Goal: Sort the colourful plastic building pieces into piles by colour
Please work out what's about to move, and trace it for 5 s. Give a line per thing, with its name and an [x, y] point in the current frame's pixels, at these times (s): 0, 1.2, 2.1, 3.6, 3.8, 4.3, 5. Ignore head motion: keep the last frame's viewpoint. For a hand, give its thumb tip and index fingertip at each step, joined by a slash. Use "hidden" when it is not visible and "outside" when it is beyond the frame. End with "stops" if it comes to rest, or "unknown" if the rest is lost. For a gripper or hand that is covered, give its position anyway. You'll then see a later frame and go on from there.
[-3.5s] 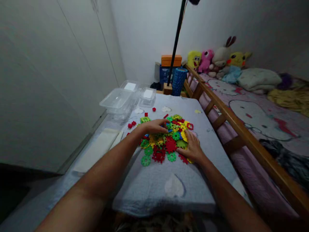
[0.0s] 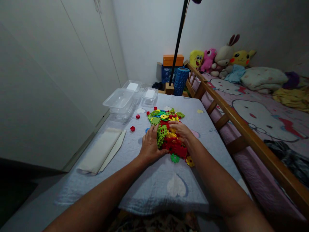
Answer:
pile of colourful plastic building pieces: [168, 133] [164, 134] [163, 128] [164, 135] stops
left hand: [168, 150]/[158, 125] [163, 148]/[153, 128] [164, 153]/[157, 129] [155, 131]/[148, 121] [150, 129]/[143, 122] [157, 135]/[154, 124] [150, 118]/[146, 114]
right hand: [168, 127]/[169, 123] [172, 163]/[178, 136] [167, 140]/[165, 128] [159, 106]/[161, 109] [161, 105]/[162, 108] [160, 116]/[162, 115] [173, 112]/[175, 109]

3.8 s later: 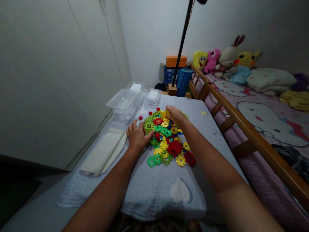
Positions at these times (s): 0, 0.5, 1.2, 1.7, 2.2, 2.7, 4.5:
left hand: [153, 131]/[146, 123] [160, 136]/[157, 126] [153, 119]/[149, 115] [160, 118]/[160, 118] [166, 114]/[163, 110] [162, 120]/[163, 121] [151, 133]/[150, 124]
right hand: [165, 106]/[165, 109] [163, 117]/[165, 117] [177, 113]/[178, 110] [174, 122]/[173, 121] [169, 133]/[169, 131] [169, 128]/[167, 123] [161, 117]/[162, 112]

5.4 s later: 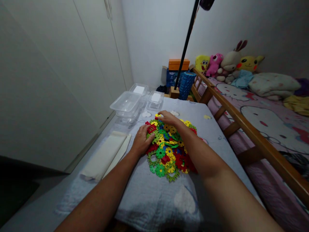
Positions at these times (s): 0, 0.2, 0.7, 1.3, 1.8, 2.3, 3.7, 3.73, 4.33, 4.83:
left hand: [154, 133]/[152, 126] [154, 134]/[151, 126] [156, 135]/[153, 127] [158, 173]/[155, 137] [164, 160]/[159, 135] [163, 178]/[159, 141] [159, 141]/[154, 127] [159, 141]/[154, 127] [166, 138]/[173, 126] [180, 133]/[185, 122]
right hand: [157, 118]/[157, 117] [154, 121]/[155, 120] [176, 126]/[174, 127] [176, 130]/[175, 124] [175, 137]/[172, 127] [180, 176]/[185, 144] [188, 131]/[191, 127] [190, 132]/[193, 128] [184, 136]/[184, 129] [184, 139]/[182, 129]

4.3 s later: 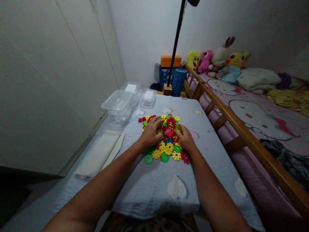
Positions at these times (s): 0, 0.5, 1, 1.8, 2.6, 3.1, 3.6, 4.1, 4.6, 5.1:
left hand: [159, 134]/[165, 122] [172, 128]/[176, 117] [151, 121]/[148, 119] [148, 123]/[149, 120] [149, 123]/[150, 120] [145, 122]/[145, 116] [150, 124]/[149, 119] [150, 125]/[149, 119] stops
right hand: [176, 131]/[177, 125] [176, 133]/[174, 124] [175, 134]/[173, 125] [178, 118]/[177, 115] [163, 114]/[163, 118] [148, 118]/[148, 118] [167, 122]/[166, 119] [171, 154]/[177, 134] [165, 141]/[168, 128] [166, 132]/[167, 123]

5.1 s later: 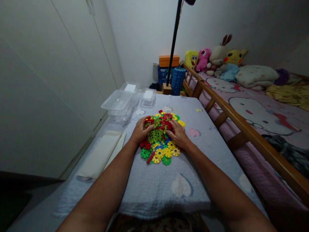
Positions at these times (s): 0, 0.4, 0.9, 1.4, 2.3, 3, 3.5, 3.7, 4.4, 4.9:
left hand: [153, 126]/[150, 117] [151, 123]/[148, 117] [152, 124]/[149, 117] [149, 122]/[148, 117] [140, 116]/[143, 117] [144, 118]/[146, 118] [146, 119]/[147, 118] stops
right hand: [167, 131]/[168, 122] [178, 119]/[179, 116] [164, 120]/[162, 119] [157, 113]/[158, 115] [147, 151]/[142, 144] [152, 166]/[149, 146] [155, 143]/[153, 132] [166, 147]/[168, 130] [164, 145]/[168, 129] [179, 128]/[179, 120]

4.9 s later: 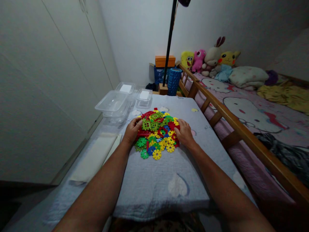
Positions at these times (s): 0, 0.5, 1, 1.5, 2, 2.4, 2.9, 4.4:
right hand: [175, 128]/[175, 121] [171, 127]/[170, 119] [171, 129]/[169, 120] [172, 125]/[170, 120] [165, 111]/[163, 106] [153, 115]/[150, 115] [169, 116]/[167, 115] [159, 123]/[154, 117]

